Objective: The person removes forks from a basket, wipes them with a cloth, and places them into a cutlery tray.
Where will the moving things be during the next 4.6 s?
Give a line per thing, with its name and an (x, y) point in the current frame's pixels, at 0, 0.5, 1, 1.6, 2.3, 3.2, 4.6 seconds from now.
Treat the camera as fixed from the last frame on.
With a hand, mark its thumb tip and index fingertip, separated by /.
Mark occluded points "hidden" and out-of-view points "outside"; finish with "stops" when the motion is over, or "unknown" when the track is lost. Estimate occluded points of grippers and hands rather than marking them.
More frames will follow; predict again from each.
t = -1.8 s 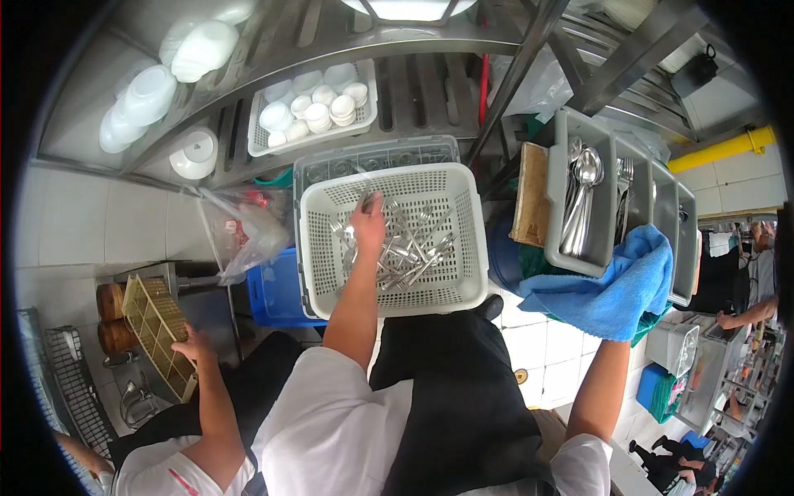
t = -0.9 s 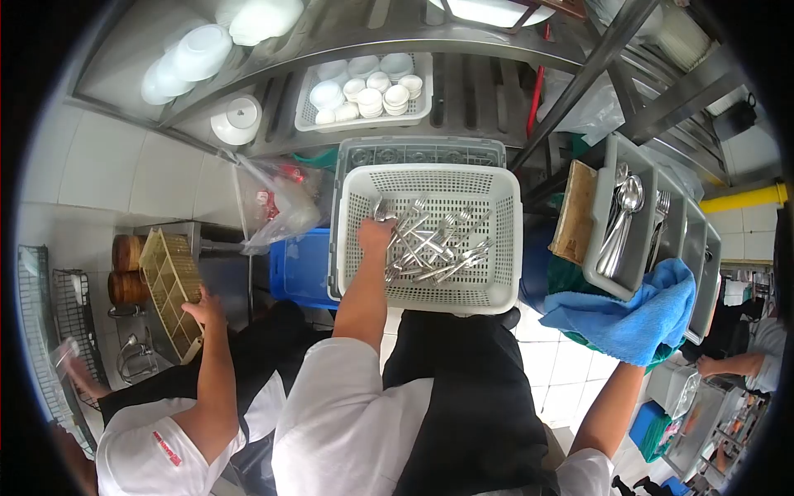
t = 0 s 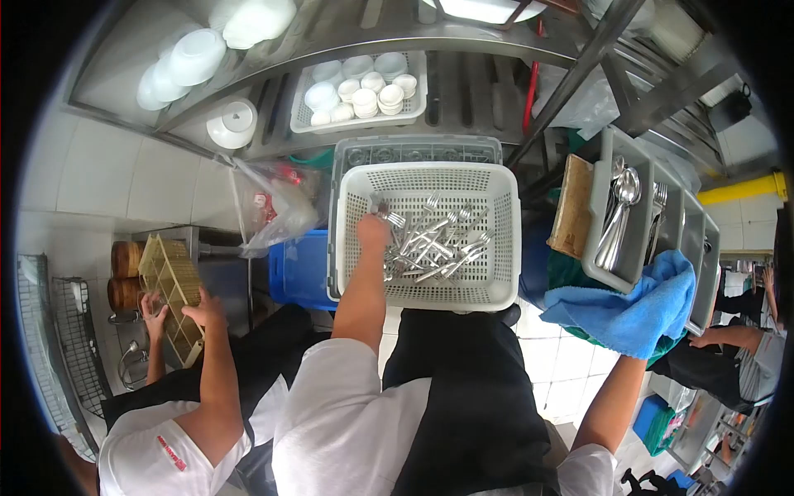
bunch of metal forks: (378, 212) (369, 201) (424, 198) (430, 207) (457, 209) (455, 202) (462, 232)
left hand: (384, 220)/(372, 222) (386, 200)/(381, 199) (436, 209)/(423, 210) (437, 219)/(425, 221) (460, 227)/(443, 219) (446, 215)/(443, 209) (462, 249)/(455, 240)

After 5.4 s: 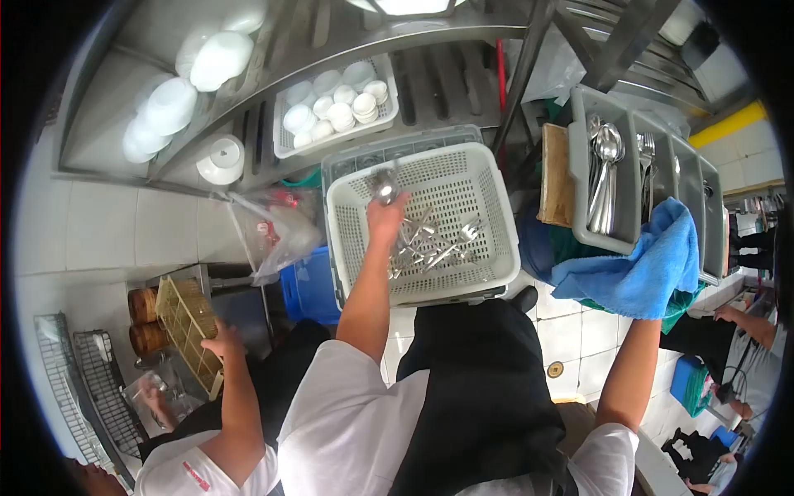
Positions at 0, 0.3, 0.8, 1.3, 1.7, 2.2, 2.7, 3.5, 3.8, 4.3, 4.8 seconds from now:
blue cloth: (640, 270) (641, 269) (641, 271) (638, 270) (643, 269) (645, 268) (646, 270) (646, 315) (638, 347) (663, 383) (660, 412)
bunch of metal forks: (385, 191) (369, 219) (406, 232) (432, 228) (397, 246) (433, 237) (453, 246) (399, 196) (386, 198) (377, 218) (528, 334)
left hand: (405, 199)/(401, 203) (389, 220)/(387, 222) (395, 234)/(407, 227) (420, 231)/(423, 224) (391, 244)/(392, 246) (431, 255)/(430, 239) (440, 248)/(449, 233) (422, 199)/(414, 194) (413, 194)/(403, 190) (399, 209)/(390, 205) (551, 332)/(545, 330)
right hand: (679, 218)/(668, 205) (678, 216)/(668, 204) (679, 217)/(670, 206) (677, 216)/(668, 204) (679, 215)/(671, 205) (678, 212)/(670, 202) (679, 219)/(671, 207) (713, 301)/(710, 285) (696, 351)/(696, 336) (697, 382)/(701, 369) (685, 395)/(691, 380)

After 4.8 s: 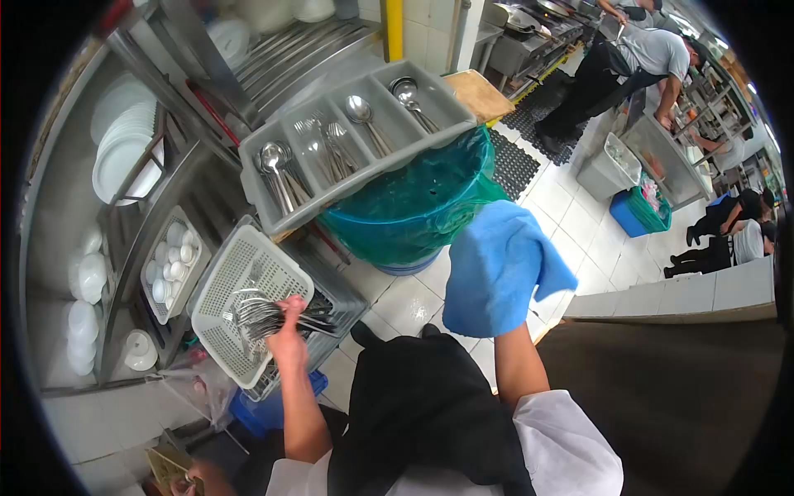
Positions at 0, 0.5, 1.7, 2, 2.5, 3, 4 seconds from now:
blue cloth: (499, 268) (458, 294) (395, 295) (348, 344) (357, 322) (290, 295) (311, 325)
bunch of metal forks: (275, 317) (398, 265) (476, 196) (388, 247) (352, 289) (354, 291) (376, 268)
left hand: (296, 304)/(292, 306) (432, 277)/(429, 271) (272, 332)/(259, 322) (305, 301)/(302, 287) (287, 254)/(305, 252) (224, 249)/(237, 250) (265, 291)/(277, 283)
right hand: (503, 227)/(501, 210) (439, 293)/(431, 270) (458, 231)/(454, 210) (417, 283)/(400, 276) (385, 355)/(373, 341) (373, 361)/(374, 337) (374, 315)/(369, 310)

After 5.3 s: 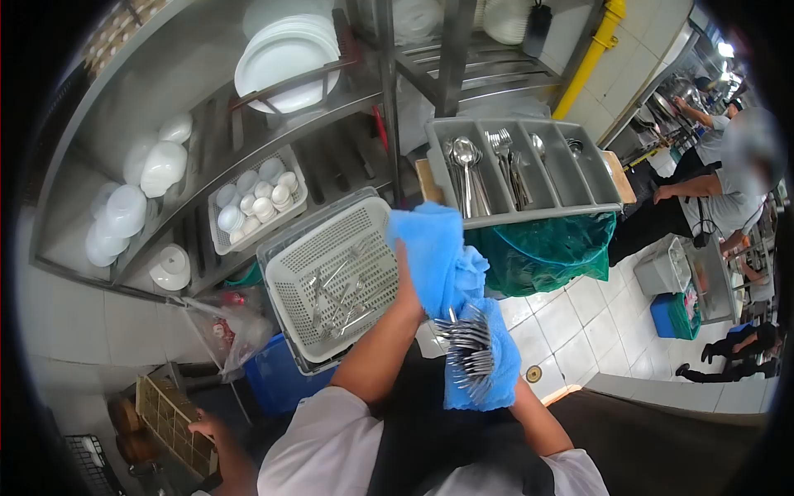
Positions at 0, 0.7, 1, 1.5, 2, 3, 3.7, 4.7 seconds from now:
blue cloth: (453, 291) (508, 307) (553, 308) (575, 288) (561, 296) (540, 297) (561, 311) (554, 306)
bunch of metal forks: (469, 350) (553, 317) (581, 293) (601, 254) (592, 281) (584, 287) (585, 285) (581, 300)
metal fork: hidden (528, 260) (562, 228) hidden hidden hidden hidden hidden
left hand: (440, 226)/(449, 231) (501, 249)/(508, 254) (571, 271)/(562, 270) (567, 243)/(572, 251) (563, 249)/(568, 247) (536, 221)/(545, 237) (583, 278)/(584, 276) (554, 273)/(554, 265)
right hand: (468, 340)/(457, 321) (527, 331)/(520, 313) (552, 319)/(551, 302) (579, 295)/(576, 278) (564, 313)/(559, 299) (557, 307)/(557, 289) (558, 311)/(555, 299) (564, 327)/(566, 304)

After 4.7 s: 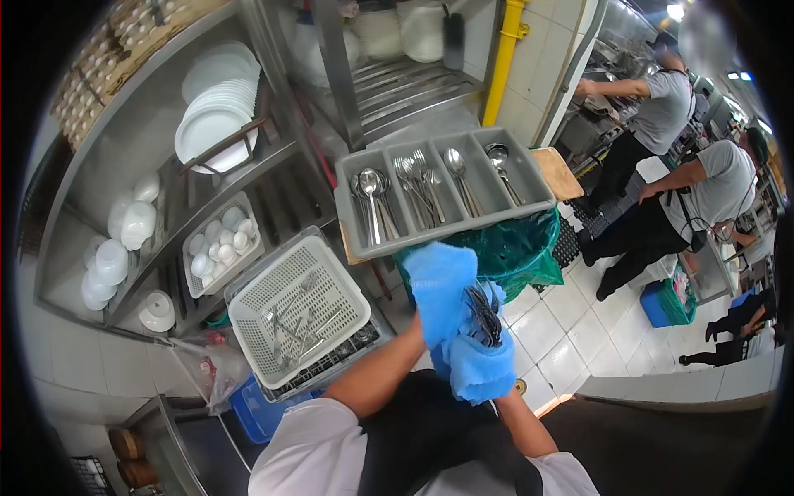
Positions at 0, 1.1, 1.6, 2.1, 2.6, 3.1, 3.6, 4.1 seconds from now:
blue cloth: (458, 322) (446, 318) (450, 311) (388, 304) (368, 300) (416, 319) (451, 306) (461, 318)
bunch of metal forks: (484, 314) (487, 273) (480, 263) (411, 287) (406, 279) (453, 283) (498, 282) (488, 295)
left hand: (460, 289)/(458, 280) (456, 284)/(452, 281) (452, 272)/(449, 271) (379, 245)/(388, 253) (373, 248)/(380, 250) (414, 274)/(417, 274) (466, 256)/(461, 258) (484, 269)/(481, 272)
right hand: (464, 344)/(467, 320) (461, 322)/(460, 305) (458, 308)/(459, 294) (403, 327)/(399, 315) (389, 326)/(385, 311) (427, 333)/(425, 313) (477, 317)/(477, 301) (473, 330)/(477, 310)

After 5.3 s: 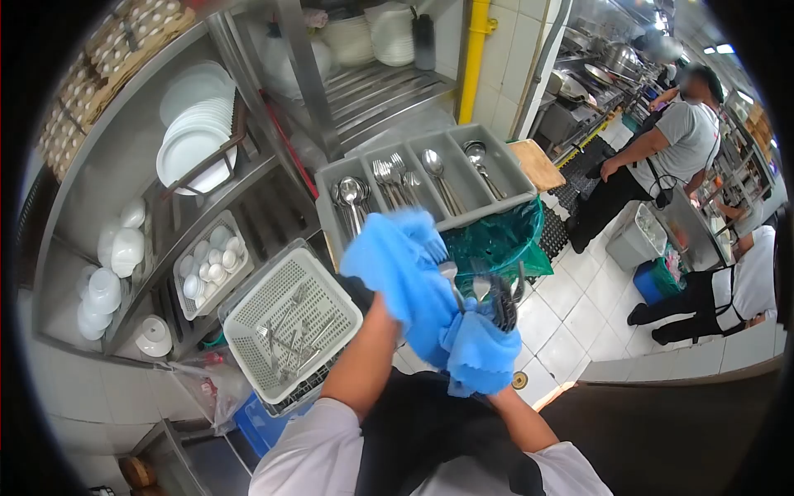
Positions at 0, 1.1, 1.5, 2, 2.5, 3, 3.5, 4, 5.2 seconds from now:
blue cloth: (428, 301) (443, 311) (446, 303) (411, 293) (414, 305) (444, 307) (449, 319) (442, 324) (443, 320)
bunch of metal forks: (499, 301) (483, 277) (488, 280) (487, 291) (479, 289) (485, 280) (486, 289) (473, 301) (475, 297)
metal fork: hidden hidden hidden hidden (429, 263) (418, 200) hidden hidden hidden
left hand: (437, 255)/(437, 255) (452, 270)/(449, 268) (454, 241)/(458, 249) (409, 245)/(418, 250) (415, 260)/(421, 256) (456, 269)/(455, 271) (472, 290)/(472, 288) (436, 255)/(438, 265) (462, 267)/(464, 280)

